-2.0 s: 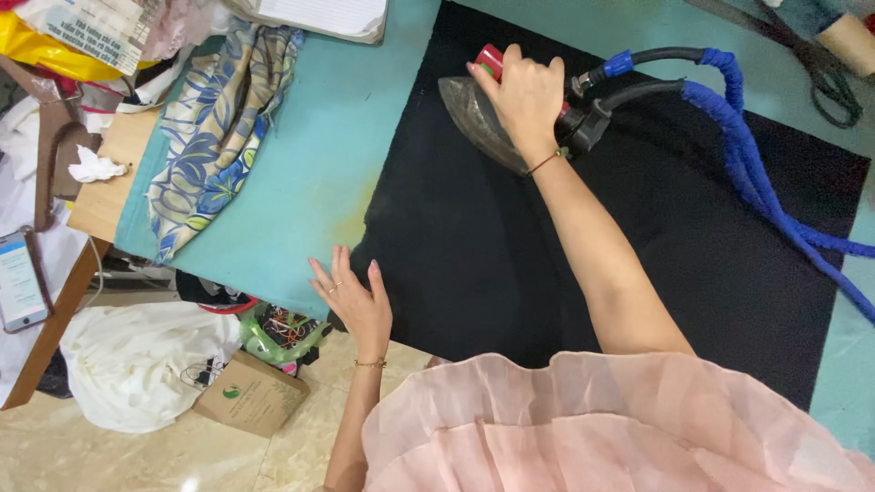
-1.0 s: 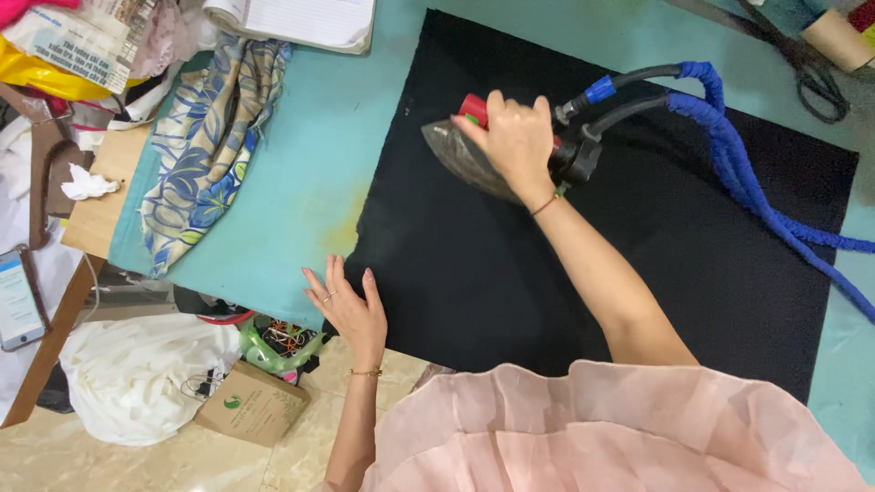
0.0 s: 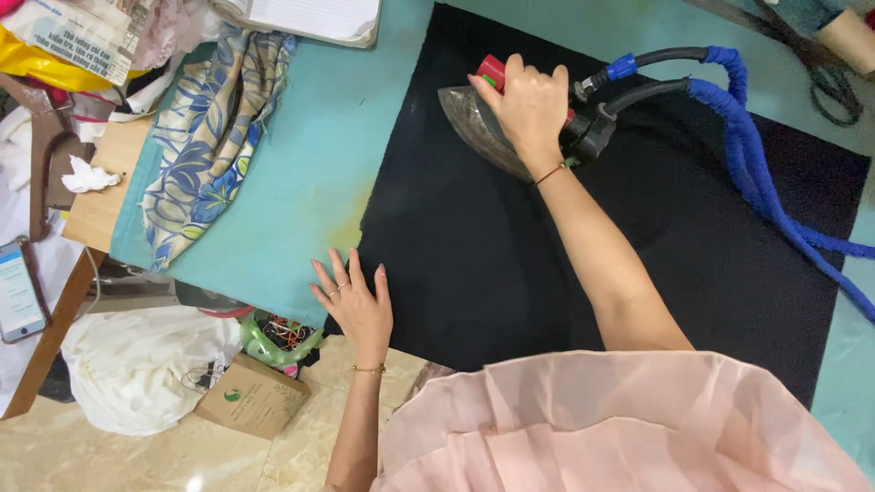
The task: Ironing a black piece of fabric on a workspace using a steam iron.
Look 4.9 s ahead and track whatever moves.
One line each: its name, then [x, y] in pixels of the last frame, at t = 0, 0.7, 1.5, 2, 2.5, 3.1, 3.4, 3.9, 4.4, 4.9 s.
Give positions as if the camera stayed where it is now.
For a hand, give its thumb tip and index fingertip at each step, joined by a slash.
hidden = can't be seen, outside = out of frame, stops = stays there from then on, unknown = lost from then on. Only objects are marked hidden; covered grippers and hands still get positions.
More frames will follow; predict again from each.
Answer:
steam iron with red handle: [520, 126] [514, 153] [512, 168] [515, 170] [523, 145] [510, 69] [511, 69] [511, 74] [516, 77] [512, 131]
right hand: [469, 75]/[515, 86] [463, 118]/[509, 120] [462, 138]/[508, 138] [464, 142]/[510, 140] [473, 107]/[519, 112] [467, 2]/[507, 18] [467, 3]/[505, 20] [467, 11]/[506, 21] [472, 15]/[514, 25] [462, 85]/[506, 90]

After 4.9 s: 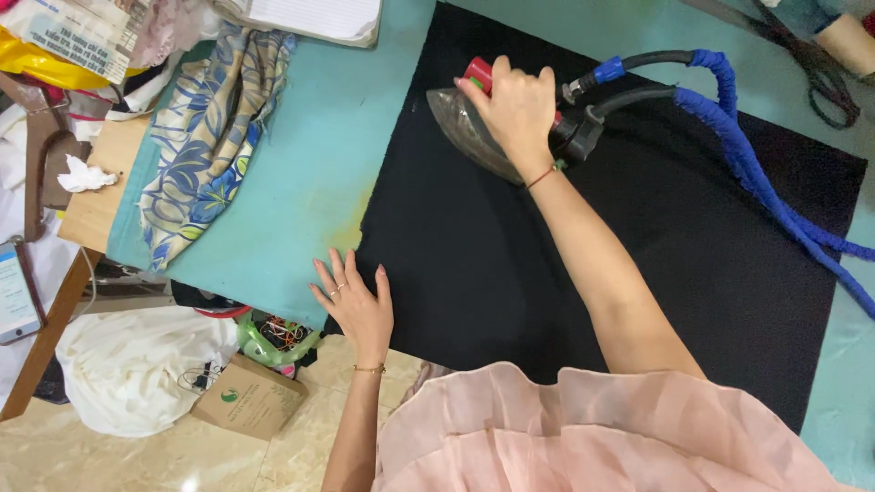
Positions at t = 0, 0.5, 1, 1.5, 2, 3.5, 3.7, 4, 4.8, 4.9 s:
steam iron with red handle: [507, 127] [502, 197] [512, 168] [541, 129] [580, 178] [614, 233] [615, 259] [617, 247] [625, 231] [628, 274]
left hand: [379, 269]/[348, 252] [380, 271]/[350, 254] [430, 279]/[391, 249] [513, 320]/[501, 279] [512, 324]/[501, 291] [596, 360]/[586, 316] [603, 378]/[596, 330] [607, 389]/[605, 342] [538, 328]/[530, 309] [530, 327]/[528, 318]
right hand: [456, 79]/[501, 85] [448, 173]/[495, 170] [461, 136]/[506, 136] [500, 84]/[533, 85] [546, 149]/[580, 136] [567, 214]/[609, 205] [567, 244]/[605, 236] [568, 232]/[608, 226] [587, 204]/[625, 207] [589, 255]/[626, 257]

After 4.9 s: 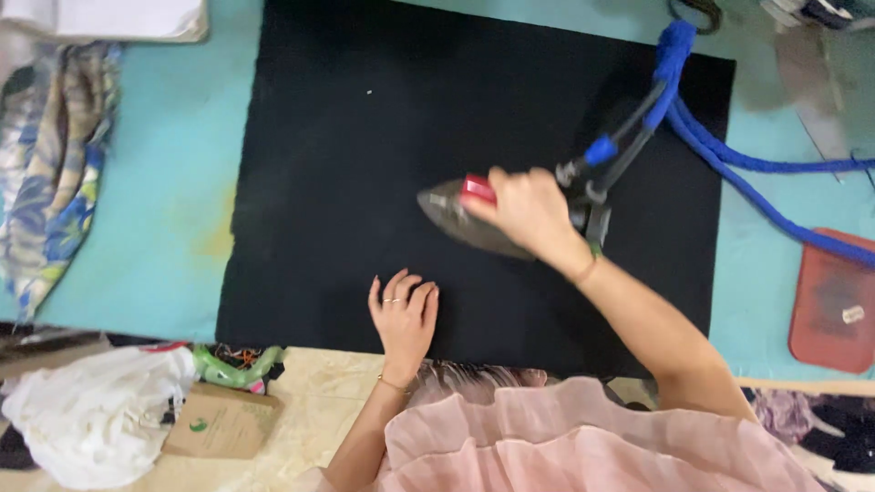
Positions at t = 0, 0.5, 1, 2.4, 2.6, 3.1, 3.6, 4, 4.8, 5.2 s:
steam iron with red handle: [506, 215] [560, 250] [596, 150] [668, 138] [663, 136] [634, 106] [582, 79] [572, 73] [665, 184] [659, 258]
left hand: [435, 291]/[431, 283] [468, 295]/[458, 272] [493, 294]/[480, 253] [547, 288]/[539, 256] [547, 286]/[539, 254] [545, 280]/[533, 248] [539, 277]/[527, 245] [538, 275]/[525, 243] [536, 297]/[529, 256] [528, 300]/[521, 258]
right hand: [464, 206]/[502, 199] [518, 240]/[557, 241] [565, 116]/[601, 119] [638, 105]/[670, 106] [636, 97]/[666, 104] [602, 60]/[630, 71] [541, 35]/[576, 45] [528, 31]/[564, 36] [652, 135]/[674, 150] [645, 214]/[671, 234]

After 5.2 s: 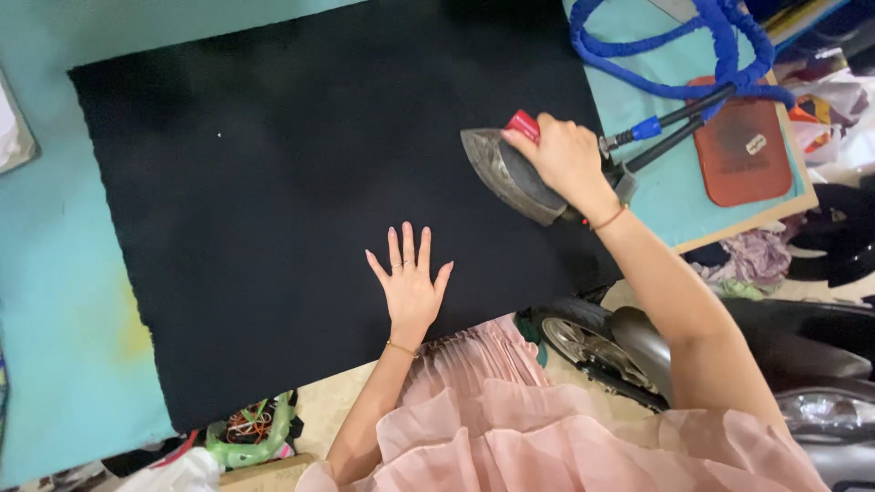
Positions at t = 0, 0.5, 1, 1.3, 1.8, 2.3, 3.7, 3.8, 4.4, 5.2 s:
steam iron with red handle: [540, 168] [534, 197] [531, 156] [539, 114] [536, 52] [512, 53] [507, 69] stops
left hand: [450, 264]/[425, 229] [443, 268]/[421, 232] [441, 261]/[416, 228] [439, 243]/[410, 211] [431, 235]/[391, 212] [381, 244]/[334, 234] [430, 312]/[395, 282] [433, 318]/[401, 287] [444, 294]/[414, 264] [443, 292]/[421, 271]
right hand: [504, 136]/[541, 141] [499, 164]/[541, 174] [496, 116]/[537, 128] [506, 64]/[542, 79] outside/[539, 12] [471, 1]/[507, 14] [465, 22]/[505, 28] stops

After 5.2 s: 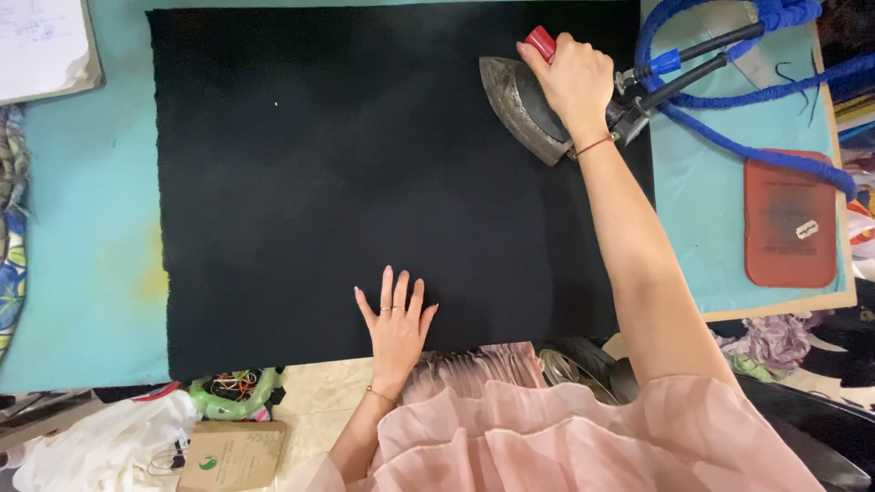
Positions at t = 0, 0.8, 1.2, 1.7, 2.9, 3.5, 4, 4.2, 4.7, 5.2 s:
steam iron with red handle: [554, 100] [553, 112] [552, 122] [552, 124] [474, 81] [458, 70] [458, 67] [453, 64] [415, 53] [387, 47]
left hand: [436, 307]/[419, 280] [373, 278]/[339, 252] [291, 274]/[248, 262] [333, 258]/[295, 239] [357, 250]/[321, 228] stops
right hand: [520, 47]/[560, 59] [517, 62]/[556, 71] [515, 74]/[553, 82] [517, 76]/[555, 86] [431, 35]/[474, 42] [415, 23]/[460, 31] [415, 20]/[460, 27] [409, 16]/[455, 24] [367, 8]/[416, 14] [338, 4]/[387, 6]

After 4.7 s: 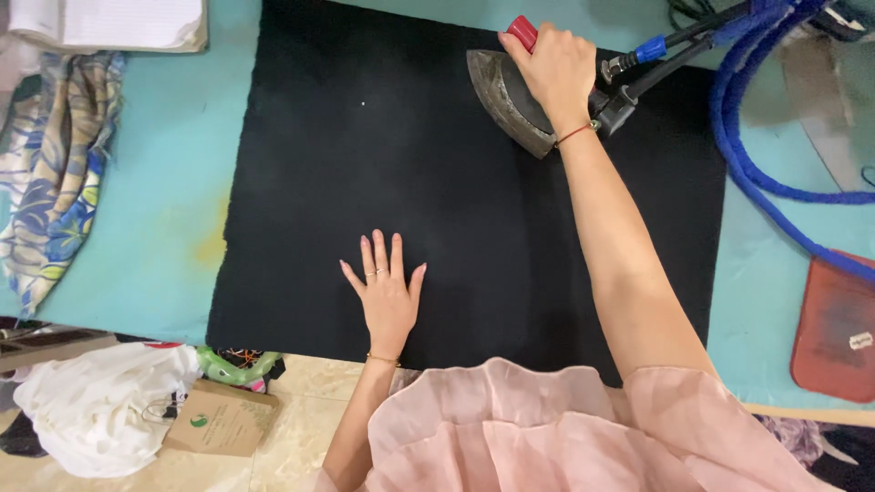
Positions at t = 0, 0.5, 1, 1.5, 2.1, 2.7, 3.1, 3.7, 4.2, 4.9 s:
steam iron with red handle: [540, 93] [515, 81] [513, 78] [518, 101] [607, 256] [814, 361] [844, 381] [803, 328] stops
left hand: [422, 265]/[393, 235] [423, 265]/[393, 233] [422, 264]/[393, 233] [424, 263]/[396, 234] [420, 262]/[393, 232] [417, 261]/[388, 228] [416, 265]/[387, 234] [231, 219]/[204, 214] [221, 212]/[217, 214] [230, 194]/[210, 193]
right hand: [500, 36]/[543, 51] [473, 25]/[517, 37] [470, 24]/[513, 34] [476, 55]/[518, 54] [567, 238]/[601, 222] [798, 324]/[829, 328] [864, 351]/outside [691, 282]/[726, 267] [645, 271]/[673, 261] [652, 272]/[686, 262]

